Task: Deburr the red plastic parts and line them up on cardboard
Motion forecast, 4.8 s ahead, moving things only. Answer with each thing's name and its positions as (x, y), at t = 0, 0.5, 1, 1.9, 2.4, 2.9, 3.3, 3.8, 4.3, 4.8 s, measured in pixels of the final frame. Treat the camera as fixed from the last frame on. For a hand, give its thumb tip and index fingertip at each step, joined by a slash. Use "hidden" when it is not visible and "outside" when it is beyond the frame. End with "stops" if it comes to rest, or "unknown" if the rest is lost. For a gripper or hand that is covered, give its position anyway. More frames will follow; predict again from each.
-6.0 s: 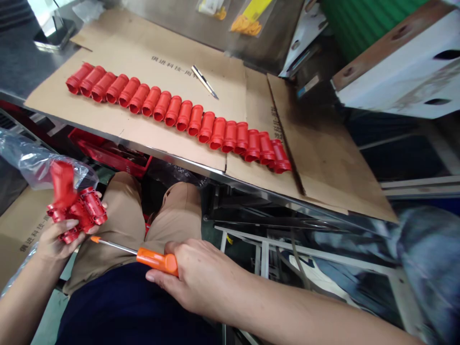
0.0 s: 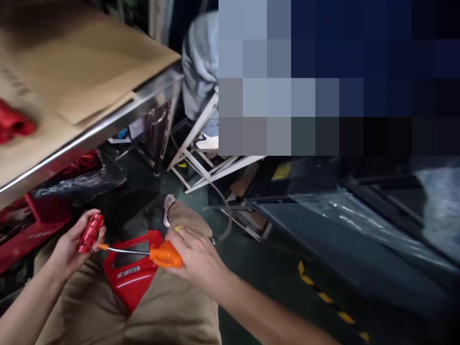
orange air blow gun: (164, 255) outside outside outside outside outside outside outside outside outside
single red plastic tube: (91, 233) outside outside outside outside outside outside outside outside outside
left hand: (90, 217)/(99, 213) outside outside outside outside outside outside outside outside outside
right hand: (153, 264)/(165, 241) outside outside outside (46, 340)/(41, 326) outside outside outside outside outside

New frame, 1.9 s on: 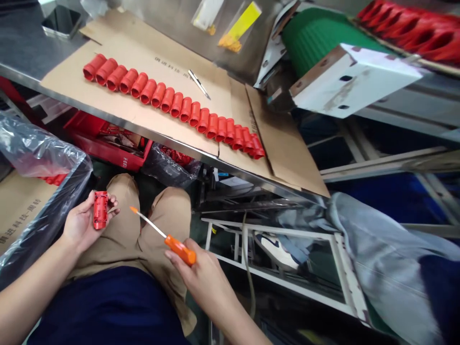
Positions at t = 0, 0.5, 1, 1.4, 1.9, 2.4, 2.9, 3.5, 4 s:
orange air blow gun: (179, 249) (144, 226) (153, 231) (157, 232) (155, 230) (157, 231) (155, 230) stops
single red plastic tube: (100, 210) (116, 213) (135, 222) (148, 217) (145, 214) (147, 215) (149, 215) (150, 215) (144, 215)
left hand: (97, 193)/(110, 198) (122, 201)/(129, 206) (139, 222)/(144, 212) (133, 215)/(144, 214) (136, 219)/(135, 204) (135, 222)/(122, 191) (137, 221)/(126, 195) (136, 219)/(128, 194) (125, 206)/(129, 209)
right hand: (165, 249)/(176, 261) (149, 217)/(147, 208) (151, 218)/(148, 220) (165, 212)/(164, 215) (166, 214)/(160, 213) (167, 219)/(162, 221) (167, 218)/(162, 223) (165, 219)/(161, 224) (161, 216)/(156, 220)

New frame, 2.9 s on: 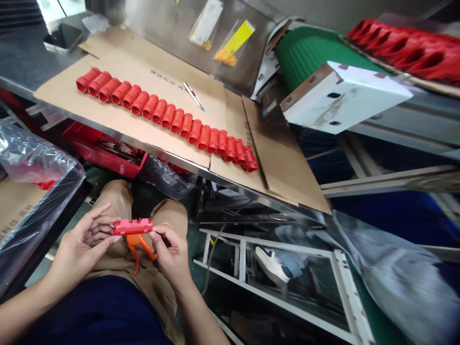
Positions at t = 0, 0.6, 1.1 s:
left hand: (118, 234)/(111, 205) (116, 232)/(113, 205) (103, 218)/(112, 220)

